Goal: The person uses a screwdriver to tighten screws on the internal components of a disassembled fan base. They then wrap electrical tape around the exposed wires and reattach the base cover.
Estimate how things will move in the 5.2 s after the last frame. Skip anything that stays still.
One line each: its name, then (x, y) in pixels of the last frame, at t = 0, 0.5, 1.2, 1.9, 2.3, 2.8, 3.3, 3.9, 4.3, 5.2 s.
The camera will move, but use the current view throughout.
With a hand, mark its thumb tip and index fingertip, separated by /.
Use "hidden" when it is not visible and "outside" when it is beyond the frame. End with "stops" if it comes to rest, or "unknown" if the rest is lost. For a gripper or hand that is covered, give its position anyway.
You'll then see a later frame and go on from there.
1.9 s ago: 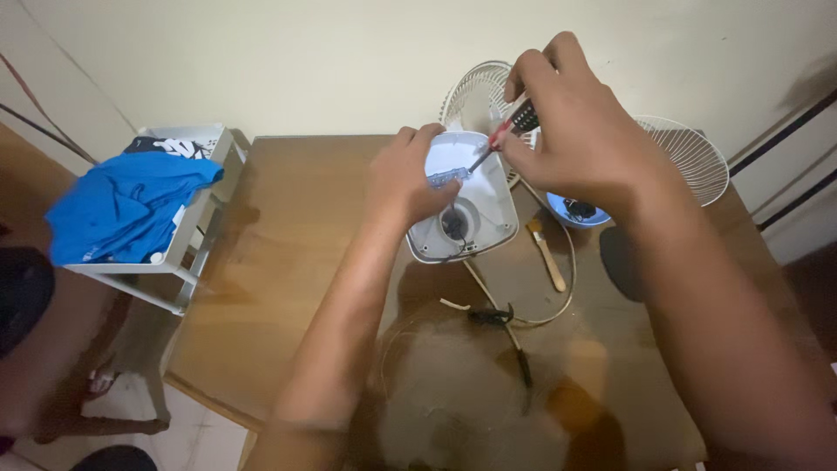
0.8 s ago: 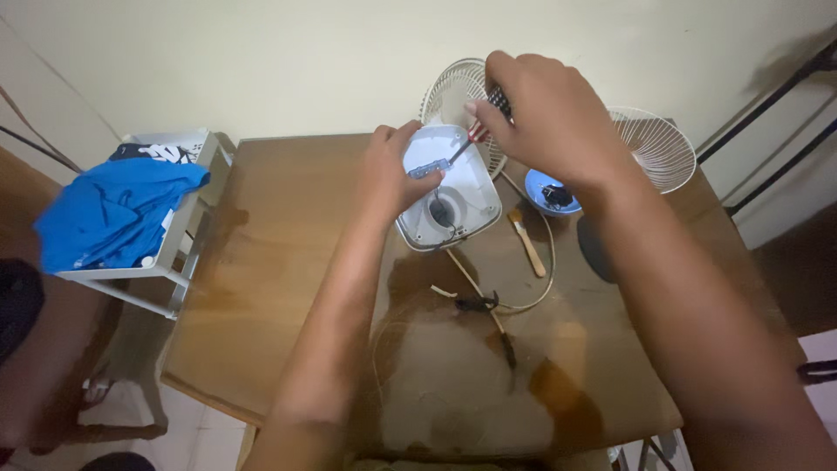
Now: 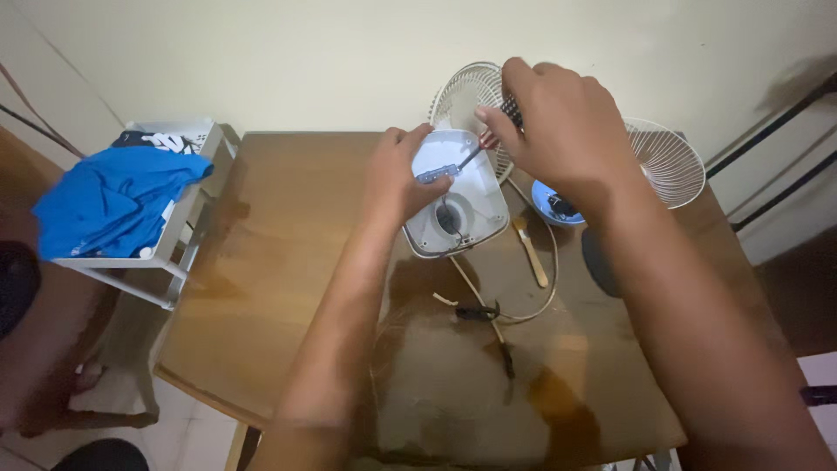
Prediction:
right hand: (490, 116)/(522, 97) (493, 106)/(520, 91) (488, 113)/(495, 87) (480, 108)/(498, 88) (475, 107)/(493, 93) (486, 123)/(499, 89) (487, 137)/(488, 99) (485, 127)/(495, 93) (491, 120)/(508, 97) (493, 140)/(504, 106)

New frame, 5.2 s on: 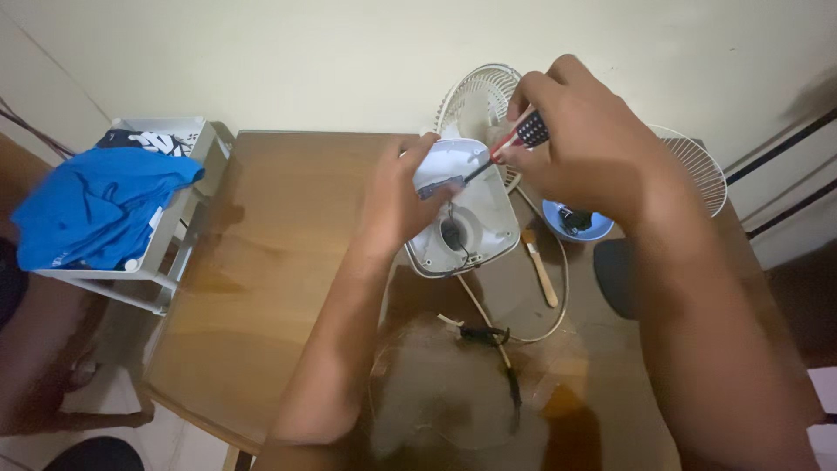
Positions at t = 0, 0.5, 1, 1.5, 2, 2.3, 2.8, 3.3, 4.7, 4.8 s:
white desk fan with open base: (462, 207) (462, 208) (461, 208) (440, 208) (429, 218) (411, 224) (404, 230) (412, 225) (420, 207) (423, 205)
screwdriver with red and black handle: (506, 148) (503, 155) (508, 155) (523, 168) (566, 189) (525, 239) (502, 243) (496, 245) hidden hidden
white power cord with black taped splice: (484, 335) (484, 335) (484, 335) (484, 335) (484, 335) (484, 335) (484, 335) (484, 335) (504, 247) (507, 241)
left hand: (455, 185)/(435, 135) (437, 172)/(441, 136) (433, 166)/(441, 136) (382, 175)/(381, 153) (380, 181)/(386, 163) (366, 188)/(370, 173) (354, 197)/(363, 185) (355, 200)/(359, 182) (367, 186)/(359, 168) (370, 182)/(363, 165)
right hand: (507, 155)/(520, 118) (499, 148)/(517, 119) (509, 140)/(535, 118) (539, 162)/(546, 156) (580, 185)/(573, 188) (535, 245)/(535, 238) (506, 254)/(514, 239) (502, 259)/(505, 245) (470, 236)/(476, 223) (476, 228)/(482, 222)

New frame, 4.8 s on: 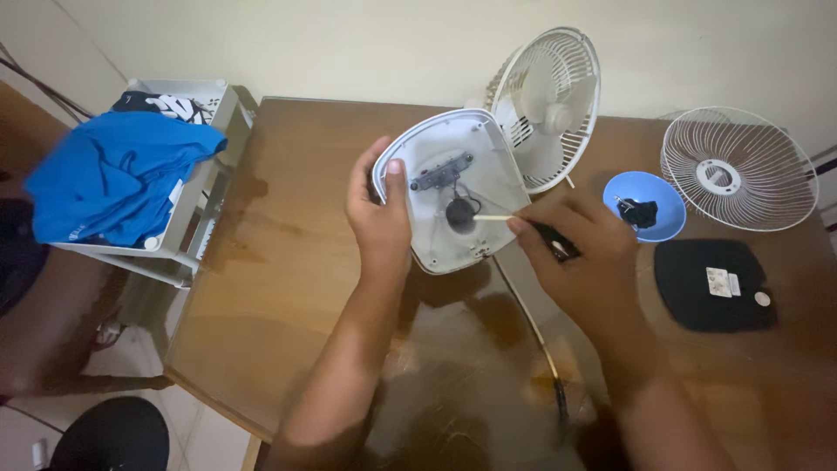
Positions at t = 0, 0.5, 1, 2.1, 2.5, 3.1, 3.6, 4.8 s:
white desk fan with open base: (452, 190) (467, 177) (464, 177) (462, 166) (461, 162) (454, 158) (452, 155) (449, 143)
white power cord with black taped splice: (552, 239) (538, 222) (497, 210) (475, 198) (477, 188) (509, 191) (501, 169) (489, 157)
left hand: (394, 162)/(388, 142) (410, 142)/(419, 125) (412, 137)/(424, 120) (419, 149)/(415, 109) (415, 148)/(412, 106) (400, 137)/(400, 103) (408, 140)/(393, 105) (475, 187)/(472, 173)
right hand: (516, 221)/(523, 215) (515, 220)/(518, 205) (493, 213)/(498, 208) (472, 188)/(467, 176) (473, 195)/(474, 194) (482, 184)/(480, 173) (508, 171)/(500, 142) (505, 161)/(503, 142)

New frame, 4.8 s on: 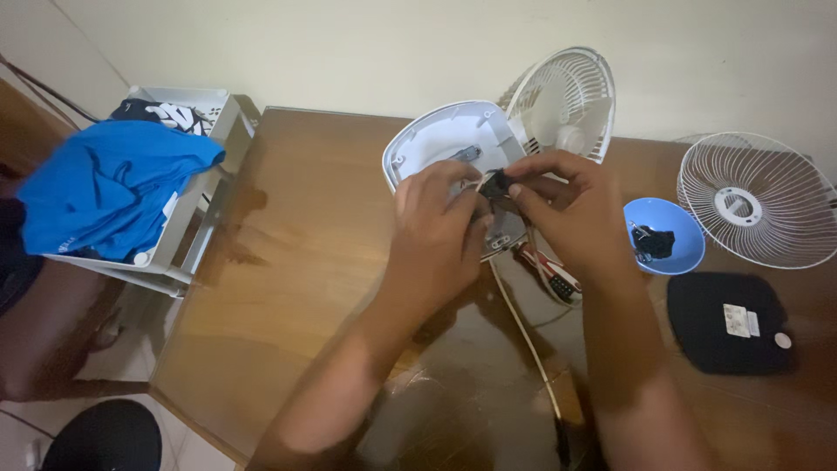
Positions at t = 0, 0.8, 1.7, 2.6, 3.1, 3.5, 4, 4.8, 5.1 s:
white desk fan with open base: (458, 175) (460, 175) (465, 177) (467, 208) (466, 200) (472, 198) (483, 204) (478, 192) (471, 183)
white power cord with black taped splice: (497, 184) (517, 181) (516, 185) (469, 199) (483, 192) (472, 218) (485, 215) (486, 208) (479, 204)
left hand: (483, 221)/(481, 207) (478, 222)/(482, 180) (481, 222)/(494, 186) (437, 198)/(418, 147) (422, 192)/(410, 153) (454, 200)/(417, 132) (469, 220)/(432, 150) (469, 206)/(428, 168) (460, 202)/(410, 159)
right hand: (515, 193)/(514, 173) (531, 190)/(524, 161) (524, 193)/(515, 167) (483, 208)/(480, 188) (500, 194)/(497, 172) (485, 214)/(472, 197) (498, 205)/(489, 193) (497, 207)/(495, 194) (518, 222)/(491, 191)

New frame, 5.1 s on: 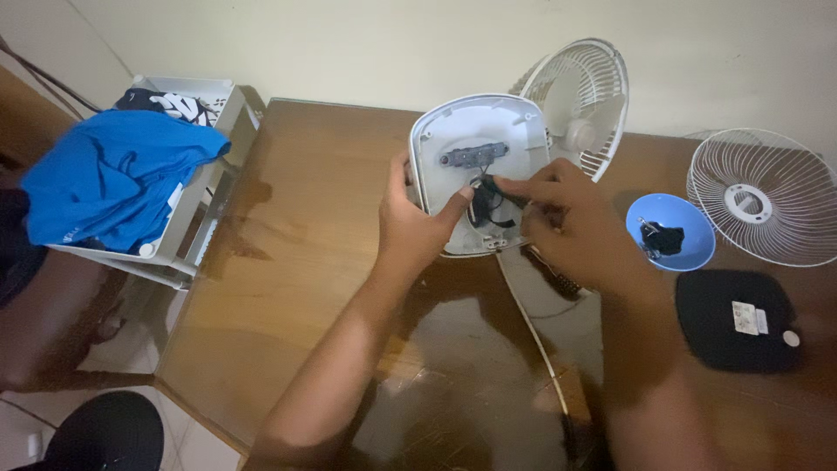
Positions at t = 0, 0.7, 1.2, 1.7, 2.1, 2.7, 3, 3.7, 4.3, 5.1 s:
white desk fan with open base: (480, 174) (456, 157) (460, 160) (471, 168) (476, 171) (479, 176) (486, 178) (489, 179) (491, 178) (493, 200)
white power cord with black taped splice: (488, 195) (474, 176) (479, 178) (496, 159) (516, 158) (522, 181) (530, 185) (532, 180) (521, 183) (518, 184)
left hand: (468, 193)/(419, 149) (447, 174)/(391, 145) (456, 180)/(396, 149) (472, 190)/(417, 147) (476, 194)/(422, 146) (485, 198)/(429, 146) (486, 203)/(433, 155) (485, 202)/(431, 145) (483, 203)/(429, 147) (484, 210)/(450, 151)
right hand: (527, 214)/(500, 182) (531, 214)/(509, 206) (510, 204)/(521, 198) (523, 182)/(534, 169) (547, 181)/(547, 167) (535, 197)/(534, 176) (519, 195)/(526, 178) (523, 190)/(529, 163) (527, 184)/(529, 182) (538, 182)/(525, 190)

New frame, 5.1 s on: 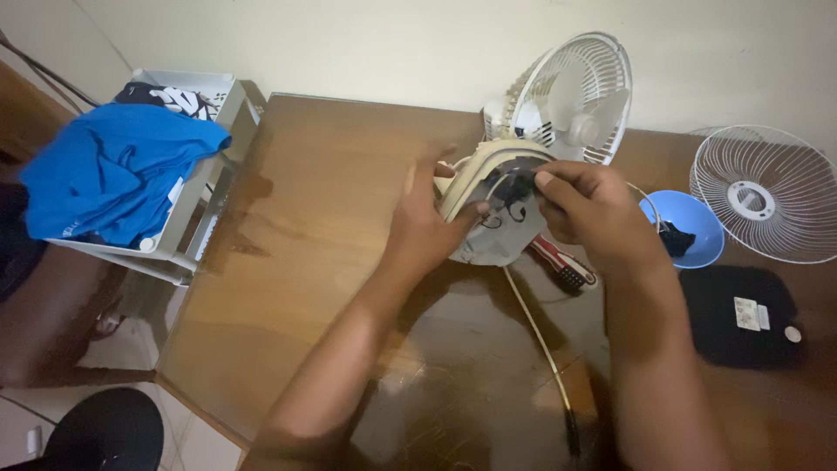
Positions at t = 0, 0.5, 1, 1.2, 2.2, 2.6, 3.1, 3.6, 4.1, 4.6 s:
white desk fan with open base: (494, 199) (492, 208) (492, 210) (491, 209) (488, 214) (488, 214) (481, 215) stops
left hand: (485, 209)/(450, 149) (505, 210)/(484, 202) (505, 213)/(495, 201) (505, 213)/(495, 203) (485, 215)/(482, 214) (498, 222)/(492, 210) (499, 227)/(497, 215) (504, 236)/(497, 228) (506, 246)/(526, 189) (505, 254)/(520, 202)
right hand: (540, 180)/(526, 188) (542, 187)/(526, 192) (534, 197)/(521, 195) (530, 198)/(520, 191) (539, 185)/(520, 184) (534, 194)/(528, 186) (543, 185)/(534, 179) (551, 177)/(541, 177) (544, 180)/(537, 182) (534, 174)/(534, 177)

